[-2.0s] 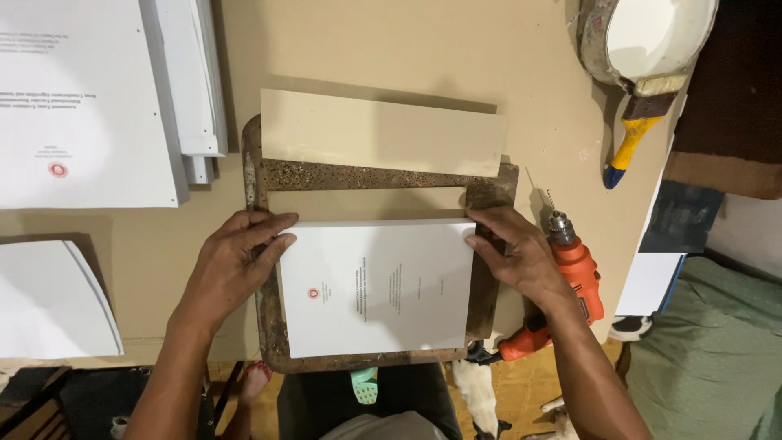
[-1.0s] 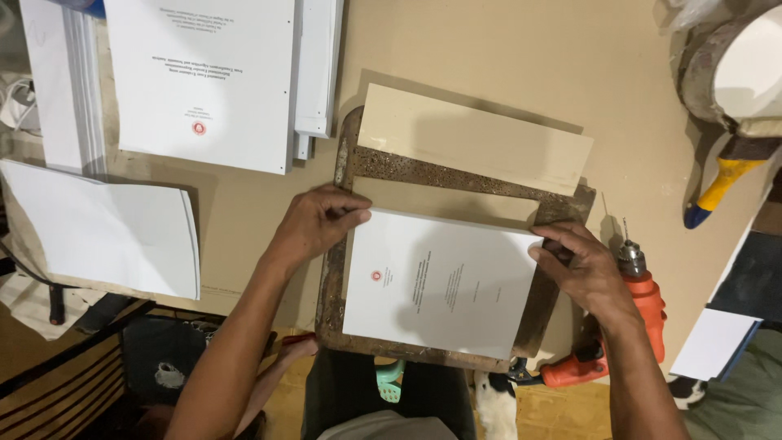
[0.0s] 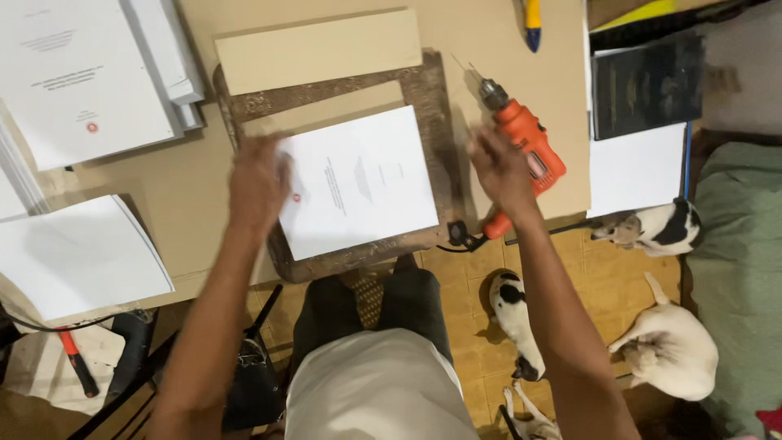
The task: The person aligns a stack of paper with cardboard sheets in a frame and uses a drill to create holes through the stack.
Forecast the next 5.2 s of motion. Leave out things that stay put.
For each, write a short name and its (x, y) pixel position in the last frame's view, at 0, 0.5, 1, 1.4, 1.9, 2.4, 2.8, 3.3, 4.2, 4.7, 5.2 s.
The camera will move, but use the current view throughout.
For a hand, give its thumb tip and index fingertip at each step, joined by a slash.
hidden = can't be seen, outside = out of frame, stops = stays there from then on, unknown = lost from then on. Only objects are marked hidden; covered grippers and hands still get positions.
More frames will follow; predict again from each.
left hand: (286, 163)/(278, 135) (320, 231)/(287, 224) (301, 230)/(288, 223) (306, 230)/(296, 220) (300, 235)/(283, 223) (412, 214)/(403, 194) (429, 221)/(410, 196) (427, 232)/(418, 195) (430, 232)/(425, 210) (412, 239)/(413, 215) (320, 251)/(320, 237)
right hand: (466, 147)/(469, 128) (445, 213)/(449, 201) (423, 201)/(437, 187) (429, 200)/(441, 184) (426, 200)/(443, 183) (524, 196)/(551, 190) (522, 180)/(525, 168) (517, 185)/(515, 173) (406, 115)/(407, 87) (401, 115)/(401, 106) (399, 119)/(399, 98)

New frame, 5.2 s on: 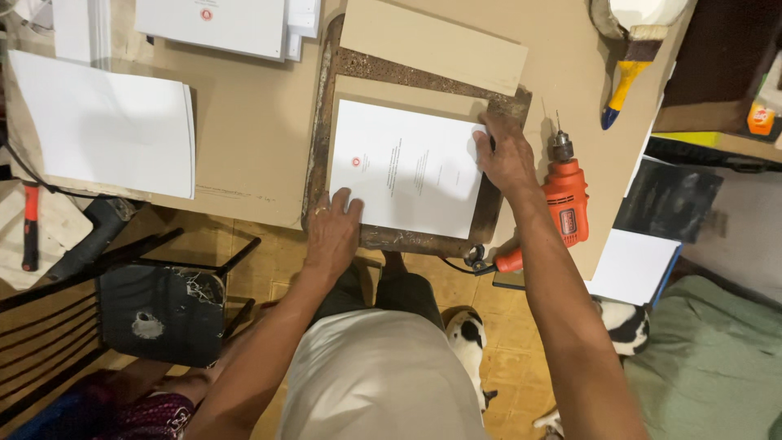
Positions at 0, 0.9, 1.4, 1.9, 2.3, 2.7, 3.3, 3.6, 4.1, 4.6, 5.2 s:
stack of printed white paper: (407, 169) (407, 172) (409, 171) (407, 168) (407, 166) (407, 158) (406, 157) (406, 153) (408, 162) (408, 173) (405, 176)
left hand: (350, 220)/(356, 208) (345, 211)/(352, 208) (352, 222)/(352, 198) (346, 113)/(353, 100) (350, 106)/(352, 96) (349, 112)/(353, 91) (343, 100)/(349, 89) (345, 104)/(352, 88) (346, 113)/(351, 91) (357, 158)/(335, 154) (348, 173)/(337, 163)
right hand: (477, 135)/(484, 117) (459, 244)/(465, 232) (463, 234)/(472, 221) (481, 132)/(485, 113) (486, 141)/(490, 127) (487, 138)/(486, 119) (491, 131)/(486, 122) (487, 132)/(487, 122) (487, 133)/(487, 128) (499, 159)/(495, 165) (458, 197)/(475, 193)

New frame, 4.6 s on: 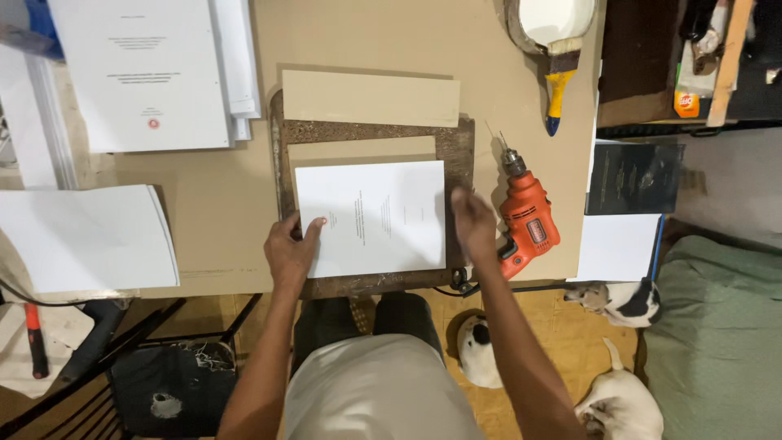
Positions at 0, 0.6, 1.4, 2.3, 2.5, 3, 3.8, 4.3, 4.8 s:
orange electric drill: (529, 215) (529, 215) (531, 209) (517, 347) (511, 345) (503, 339) (487, 324) (484, 316) (478, 312)
left hand: (320, 218)/(301, 216) (318, 229)/(306, 222) (428, 269)/(413, 236) (438, 265)/(414, 225) stops
right hand: (453, 189)/(454, 191) (427, 227)/(444, 218) (523, 237)/(517, 230) (523, 395)/(534, 368) (517, 391)/(528, 371) (507, 386)/(527, 345) (504, 376)/(514, 318) (508, 371)/(512, 310) (505, 364)/(505, 306)

